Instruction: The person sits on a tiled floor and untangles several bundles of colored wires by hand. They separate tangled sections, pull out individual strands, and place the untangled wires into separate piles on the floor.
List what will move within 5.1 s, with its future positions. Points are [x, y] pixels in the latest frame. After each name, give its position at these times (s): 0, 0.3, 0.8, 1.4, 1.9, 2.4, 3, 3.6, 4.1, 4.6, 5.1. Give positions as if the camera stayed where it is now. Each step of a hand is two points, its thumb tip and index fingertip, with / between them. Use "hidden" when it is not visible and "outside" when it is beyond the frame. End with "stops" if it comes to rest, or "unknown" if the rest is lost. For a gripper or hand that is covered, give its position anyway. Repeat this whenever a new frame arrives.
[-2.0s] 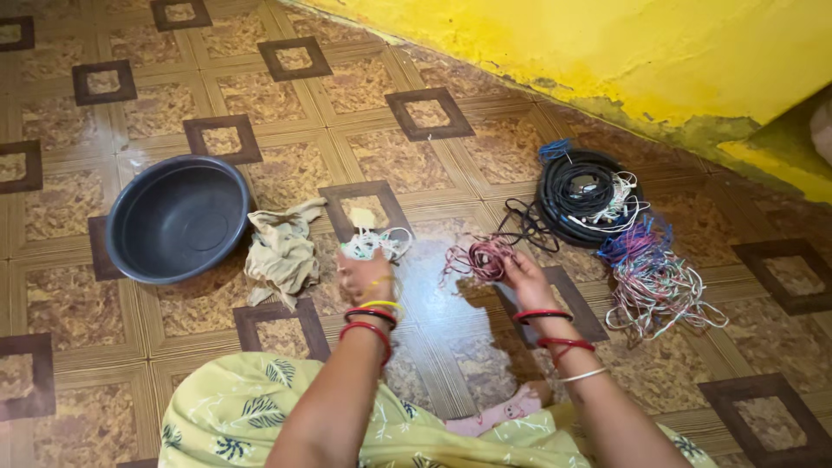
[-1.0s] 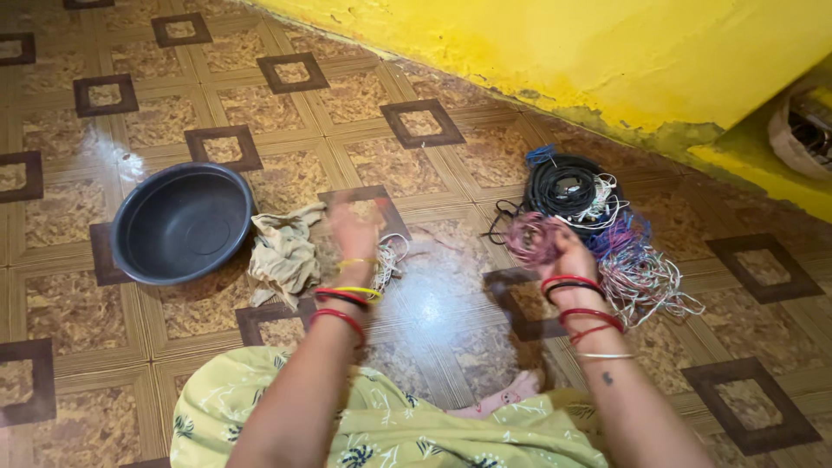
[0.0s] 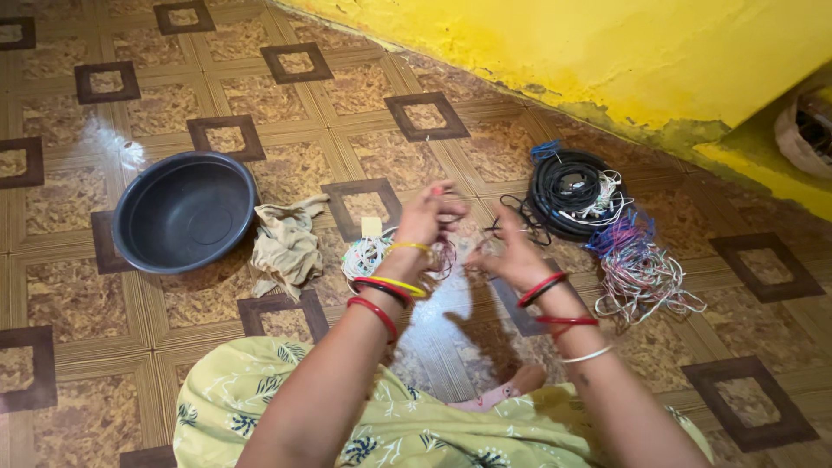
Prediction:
tangled red and black wire: [449, 242] [455, 254] [463, 270] [450, 251] [443, 272] [445, 266] [451, 257] [455, 261] [428, 270] [433, 271] [455, 260]
left hand: [436, 194]/[449, 183] [433, 143]/[449, 131] [469, 241]/[451, 202] [406, 197]/[410, 192] [407, 228]/[400, 229] [423, 220]/[430, 224] [420, 189]/[425, 179] [413, 187]/[417, 171] [367, 179]/[368, 163] [415, 171]/[418, 152] [330, 185]/[332, 173]
right hand: [472, 263]/[495, 210] [446, 286]/[449, 269] [474, 271]/[494, 226] [517, 234]/[505, 235] [604, 209]/[599, 212] [546, 195]/[526, 183] [516, 248]/[514, 213] [491, 234]/[489, 226] [551, 226]/[551, 226] [449, 251]/[458, 238] [524, 231]/[516, 226]

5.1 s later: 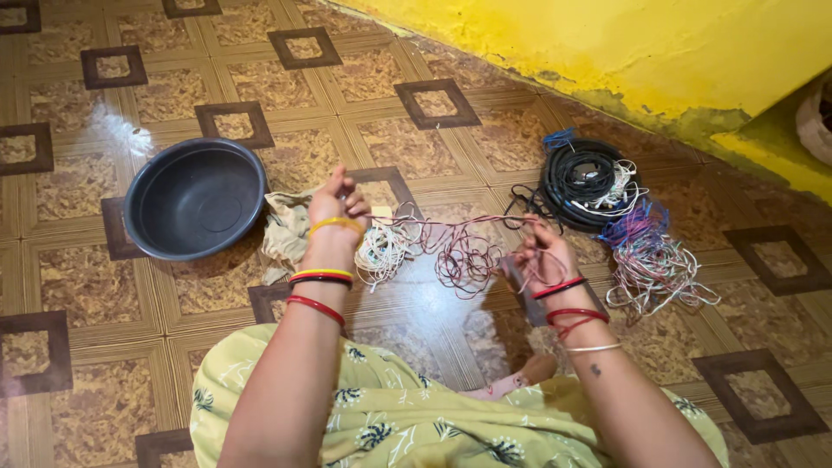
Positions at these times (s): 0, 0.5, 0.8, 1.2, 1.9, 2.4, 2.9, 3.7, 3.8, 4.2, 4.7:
tangled red and black wire: [465, 252] [489, 254] [491, 262] [494, 265] [470, 255] [471, 264] [461, 266] [440, 212] [452, 212] stops
white string lights with controller box: [383, 247] [383, 247] [383, 247] [383, 247] [383, 247] [383, 247] [383, 247] [383, 247] [372, 193] [383, 185] [427, 205]
left hand: [340, 175]/[343, 163] [446, 215]/[438, 202] [482, 219]/[478, 218] [493, 246]/[499, 236] [465, 199]/[471, 204] [358, 142]/[372, 138] [448, 214]/[436, 186] [400, 226]/[388, 207] [389, 237]/[366, 217] [407, 255]/[390, 235] [459, 259]/[426, 222]
right hand: [537, 224]/[529, 219] [543, 212]/[510, 214] [547, 212]/[502, 224] [542, 210]/[497, 224] [491, 233]/[488, 232] [588, 235]/[592, 241] [534, 241]/[528, 244] [455, 221]/[472, 193] [454, 227]/[469, 201] [443, 261]/[449, 248] [485, 242]/[473, 237]

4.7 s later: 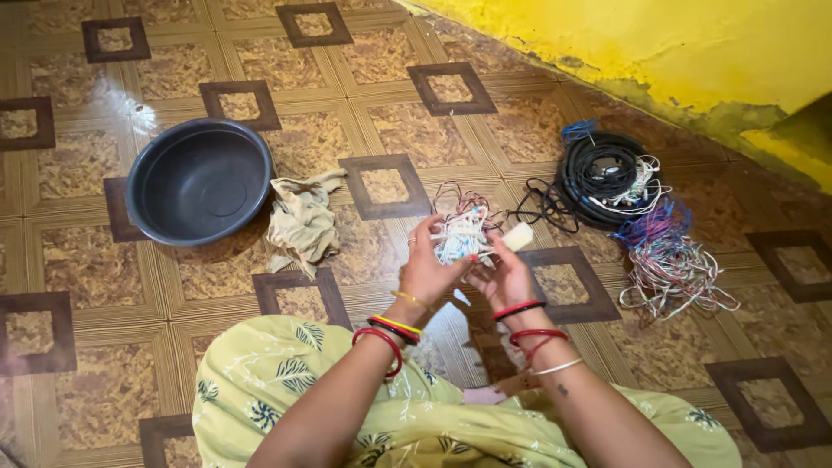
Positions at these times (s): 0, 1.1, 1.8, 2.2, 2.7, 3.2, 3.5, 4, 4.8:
white string lights with controller box: [463, 238] [501, 267] [493, 264] [520, 288] [536, 281] [523, 273] [517, 271] [520, 271] [520, 287]
left hand: [472, 260]/[438, 220] [470, 253]/[473, 236] [469, 263]/[452, 233] [489, 289]/[496, 267] [496, 267]/[481, 249] [478, 251]/[475, 245] [465, 239]/[465, 242] [475, 258]/[464, 239] [489, 299]/[488, 231]
right hand: [499, 242]/[487, 236] [502, 273]/[503, 264] [512, 274]/[515, 245] [536, 256]/[503, 264] [524, 272]/[522, 249] [519, 275]/[529, 239] [545, 263]/[525, 238] [498, 283]/[533, 237] [517, 267]/[536, 247]

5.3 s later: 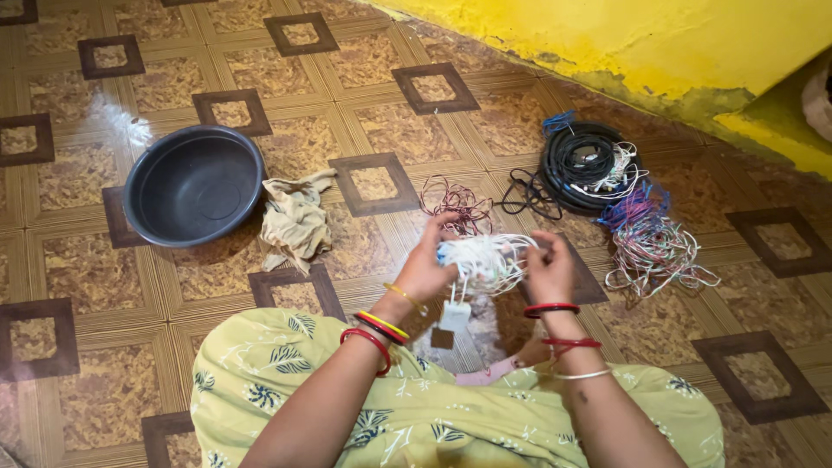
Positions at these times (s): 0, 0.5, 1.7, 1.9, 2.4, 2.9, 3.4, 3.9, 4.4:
white string lights with controller box: [486, 261] [439, 225] [490, 249] [493, 249] [515, 242] [526, 243] [518, 242] [510, 256] [535, 259]
left hand: [456, 268]/[453, 214] [417, 231]/[424, 221] [463, 254]/[460, 257] [474, 250]/[461, 251] [432, 224]/[434, 224] [485, 262]/[485, 259] [462, 234]/[472, 229] [464, 228]/[482, 243] [402, 197]/[412, 191]
right hand: [528, 250]/[532, 236] [496, 268]/[513, 243] [513, 258]/[517, 237] [510, 259]/[515, 236] [548, 250]/[533, 234] [556, 258]/[539, 243] [550, 260]/[530, 247] [541, 255]/[522, 247] [564, 251]/[545, 244]

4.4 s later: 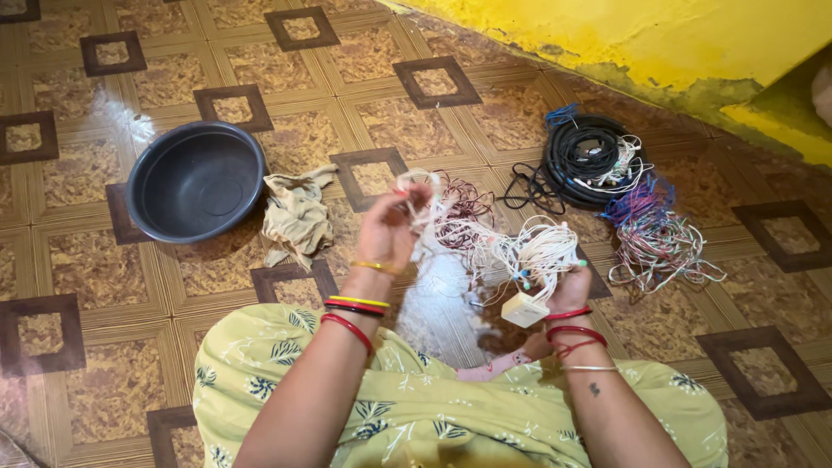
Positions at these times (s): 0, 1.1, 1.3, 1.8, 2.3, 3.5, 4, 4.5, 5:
white string lights with controller box: [538, 255] [564, 257] [562, 265] [541, 260] [512, 250] [505, 251] [519, 255] [527, 256] [534, 257]
left hand: [403, 192]/[414, 186] [377, 228]/[381, 215] [474, 265]/[481, 224] [460, 192]/[452, 184] [431, 188]/[422, 177] [466, 240]/[464, 242] [435, 204]/[437, 213] [447, 247]/[458, 257] [470, 255]/[469, 250]
right hand: [568, 246]/[548, 239] [585, 236]/[558, 232] [582, 237]/[552, 231] [569, 238]/[533, 224] [543, 253]/[518, 242] [524, 251]/[505, 242] [553, 242]/[514, 237] [562, 241]/[522, 233] [570, 245]/[519, 233]

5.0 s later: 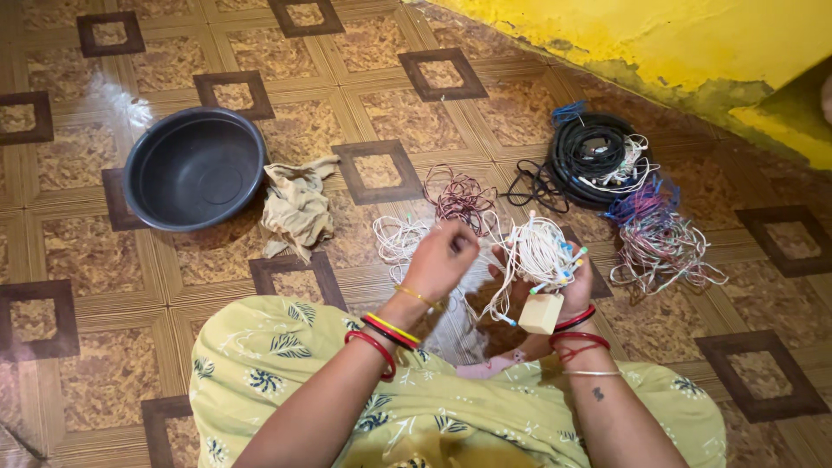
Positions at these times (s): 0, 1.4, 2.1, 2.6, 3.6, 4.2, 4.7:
white string lights with controller box: [538, 254] [547, 258] [572, 242] [573, 239] [590, 249] [576, 241] [582, 235]
left hand: [474, 251]/[473, 246] [384, 173]/[385, 160] [350, 142]/[357, 157] [342, 109]/[333, 109] [142, 44]/[161, 24] [305, 200]/[276, 188] [437, 250]/[434, 244]
right hand: [575, 242]/[524, 229] [575, 241]/[534, 222] [609, 245]/[569, 224] [608, 244]/[578, 222] [621, 256]/[603, 236] [605, 246]/[584, 227] [616, 243]/[590, 217]

